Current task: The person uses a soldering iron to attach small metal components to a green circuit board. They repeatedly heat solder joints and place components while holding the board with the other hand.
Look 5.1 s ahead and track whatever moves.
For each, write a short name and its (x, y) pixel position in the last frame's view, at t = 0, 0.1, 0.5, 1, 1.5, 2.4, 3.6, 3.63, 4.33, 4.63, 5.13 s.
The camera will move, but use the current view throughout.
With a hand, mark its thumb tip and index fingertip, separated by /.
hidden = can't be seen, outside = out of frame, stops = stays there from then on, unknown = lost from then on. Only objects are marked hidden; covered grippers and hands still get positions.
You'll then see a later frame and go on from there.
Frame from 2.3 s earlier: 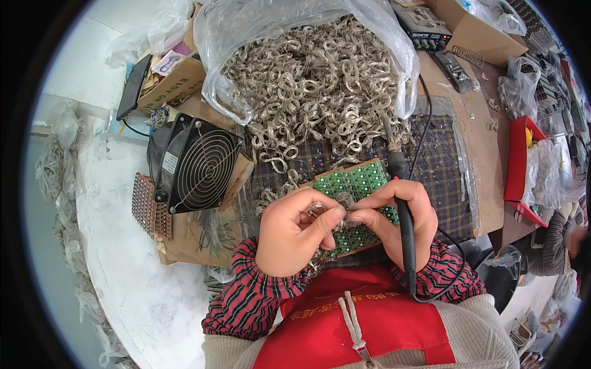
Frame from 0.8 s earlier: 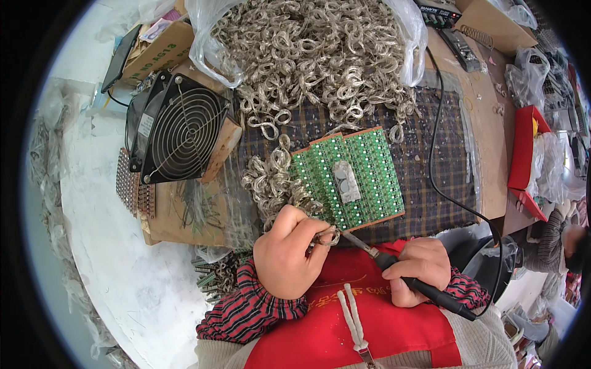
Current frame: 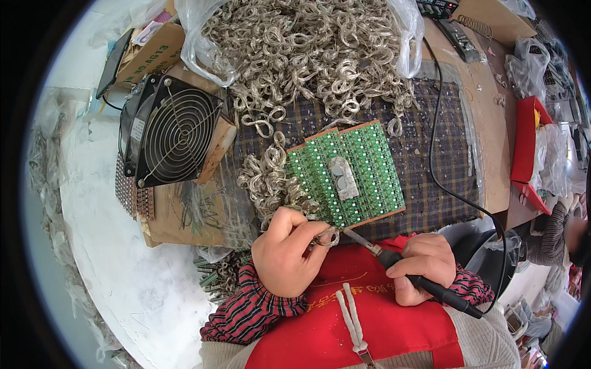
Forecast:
black soldering iron: (411, 275) (411, 275) (409, 276) (406, 274) (403, 273) (418, 248) (359, 118) (358, 118) (421, 189) (407, 207) (425, 164)
small grey solder block: (344, 178) (344, 178) (344, 178) (344, 178) (344, 178) (344, 178) hidden hidden (377, 232) (375, 223) (383, 180)
green circuit board panel with wire coils attached: (307, 182) (307, 182) (307, 182) (307, 182) (307, 182) (307, 182) (331, 180) (330, 180) (323, 157) (311, 149) (318, 170)
small coil of silver wire: (327, 237) (327, 238) (326, 238) (325, 240) (322, 242) (315, 242) hidden hidden hidden hidden hidden
left hand: (323, 236)/(321, 228) (323, 236)/(321, 228) (322, 237)/(320, 229) (323, 237)/(320, 229) (323, 239)/(324, 228) (328, 237)/(316, 227) (318, 147)/(316, 129) (317, 147)/(316, 130) (298, 119)/(298, 115) (268, 112)/(271, 109) (292, 121)/(293, 118)
right hand: (389, 276)/(390, 269) (388, 275)/(389, 268) (387, 275)/(387, 268) (386, 273)/(384, 267) (384, 273)/(383, 267) (398, 257)/(400, 242) (340, 143)/(342, 114) (340, 143)/(340, 116) (380, 211)/(399, 196) (370, 225)/(390, 215) (375, 173)/(403, 155)

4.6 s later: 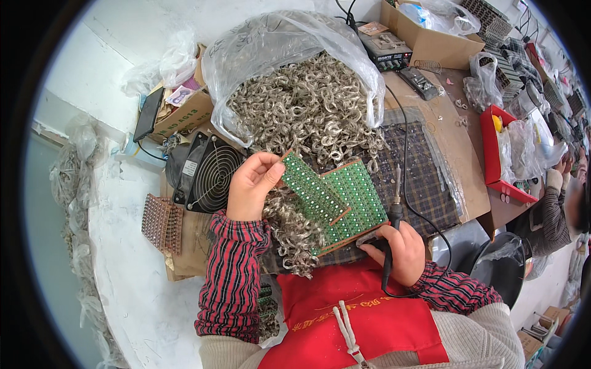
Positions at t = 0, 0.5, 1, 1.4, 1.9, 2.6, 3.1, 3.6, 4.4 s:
black soldering iron: (393, 226) (394, 185) (351, 158) (341, 169) (359, 215) (346, 222) (374, 206) (378, 202) (370, 210)
small grey solder block: (368, 240) (363, 199) (369, 198) (373, 197) (378, 196) stops
green circuit board panel with wire coils attached: (312, 190) (319, 203) (337, 229) (314, 225) (301, 220) (287, 231) (283, 230) (257, 302) (250, 296)
stack of green circuit boards: (356, 201) (356, 201) (356, 201) (356, 201) (342, 195) (331, 206) (332, 207) (339, 204) (337, 205)
left hand: (280, 165)/(281, 163) (297, 169)/(298, 168) (313, 180)/(317, 178) (299, 195)/(292, 186) (305, 184)/(305, 185) (283, 198)/(275, 194) (290, 187)/(293, 190) (246, 250)/(253, 251) (236, 280)/(233, 282)
right hand: (366, 247)/(380, 234) (360, 200)/(377, 182) (326, 173)/(332, 156) (329, 202)/(328, 183) (344, 253)/(346, 228) (341, 254)/(342, 234) (351, 251)/(359, 221) (352, 250)/(363, 220) (353, 244)/(355, 222)

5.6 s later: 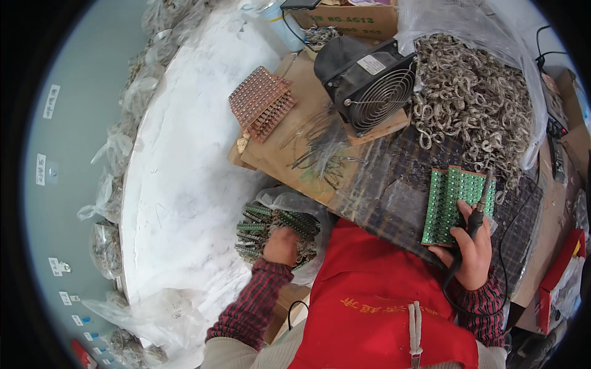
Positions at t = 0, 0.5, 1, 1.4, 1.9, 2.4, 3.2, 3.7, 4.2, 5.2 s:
black soldering iron: (472, 229) (461, 235) (477, 241) (496, 235) (492, 230) (499, 231) (470, 235) (482, 226) (472, 230) (506, 190)
small grey solder block: (491, 226) (491, 226) (483, 224) (477, 223) (478, 225) (481, 225) (464, 205) (468, 206) (462, 208) (481, 205)
green circuit board panel with wire coils attached: (288, 223) (297, 236) hidden hidden hidden hidden hidden hidden hidden hidden
stack of green circuit boards: (454, 205) (456, 205) (464, 203) (462, 207) (459, 205) (459, 205) (463, 201) (484, 193) stops
narrow green circuit board strip: hidden hidden (434, 205) (426, 203) (414, 191) (408, 198) (416, 203) (415, 201) (430, 170) (430, 170)
small coil of silver wire: hidden hidden hidden hidden hidden hidden hidden (417, 142) (418, 143) (465, 176)
left hand: (294, 246)/(298, 239) (303, 250)/(295, 233) (427, 221)/(414, 221) (426, 211)/(407, 212) (408, 194)/(398, 196) (402, 201)/(393, 208) (410, 209)/(400, 216) (409, 210)/(399, 215) (412, 143)/(413, 142) (457, 167)/(468, 154)
right hand: (435, 248)/(455, 231) (429, 253)/(447, 234) (439, 258)/(463, 237) (469, 236)/(481, 226) (466, 232)/(479, 223) (471, 230)/(486, 223) (434, 253)/(454, 234) (454, 228)/(467, 219) (447, 237)/(456, 226) (477, 186)/(497, 172)

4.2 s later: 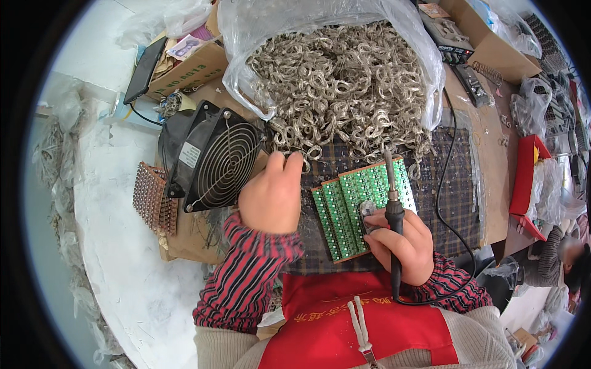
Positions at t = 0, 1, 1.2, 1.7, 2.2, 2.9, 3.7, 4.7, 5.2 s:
black soldering iron: (395, 223) (410, 176) (442, 170) (445, 201) (424, 192) (416, 206) (416, 209) (415, 211) (424, 211)
small coil of silver wire: (303, 162) (361, 177) (388, 161) (371, 188) (359, 198) (343, 218) (351, 236) (345, 237) (337, 228)
left hand: (292, 172)/(292, 172) (344, 178)/(348, 161) (337, 148)/(342, 132) (354, 184)/(370, 174) (361, 204)/(362, 196) (367, 219)/(363, 213) (362, 222)/(359, 220) (364, 236)/(358, 231) (355, 225)/(344, 228)
right hand: (373, 240)/(373, 233) (373, 189)/(387, 170) (400, 167)/(418, 160) (382, 203)/(411, 211) (379, 198)/(401, 191) (387, 212)/(398, 197) (376, 222)/(395, 211) (377, 225)/(393, 212) (387, 229)/(402, 213)

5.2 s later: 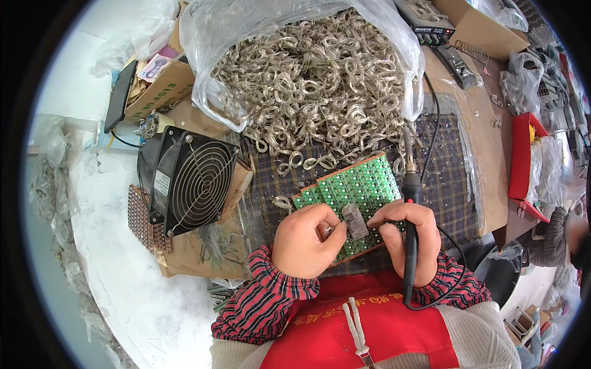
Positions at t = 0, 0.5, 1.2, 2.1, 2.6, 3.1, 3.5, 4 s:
black soldering iron: (411, 210) (394, 226) (412, 217) (397, 219) (389, 225) (400, 218) stops
small coil of silver wire: (326, 231) (303, 236) (325, 231) (343, 234) (349, 248) (352, 239) (352, 237) (332, 242)
left hand: (342, 227)/(331, 232) (327, 232)/(321, 235) (342, 226)/(333, 229) (343, 231)/(346, 222) (344, 241)/(349, 229) (343, 231)/(342, 230) (349, 235)/(352, 225) (346, 231)/(343, 231)
right hand: (373, 232)/(387, 214) (364, 272)/(367, 232) (381, 232)/(393, 214) (355, 236)/(374, 220) (357, 247)/(370, 227) (349, 255)/(374, 236) (363, 230)/(383, 221) (363, 237)/(382, 220)

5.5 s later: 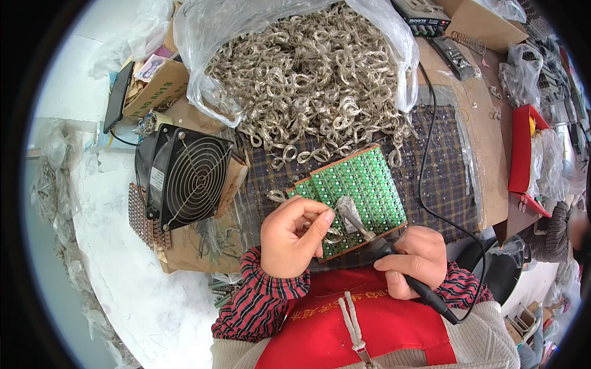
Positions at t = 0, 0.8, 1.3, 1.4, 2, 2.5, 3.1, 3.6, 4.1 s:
black soldering iron: (395, 263) (394, 259) (391, 258) (399, 256) (394, 257) (392, 258) (392, 212) (400, 210) (389, 215)
small coil of silver wire: (327, 233) (327, 234) (327, 235) (327, 235) (327, 235) (328, 236) (335, 245) (323, 237) (324, 246)
right hand: (383, 269)/(381, 259) (381, 267)/(377, 259) (381, 265)/(376, 256) (383, 264)/(380, 256) (381, 265)/(378, 257) (380, 265)/(378, 256) (358, 227)/(369, 211) stops

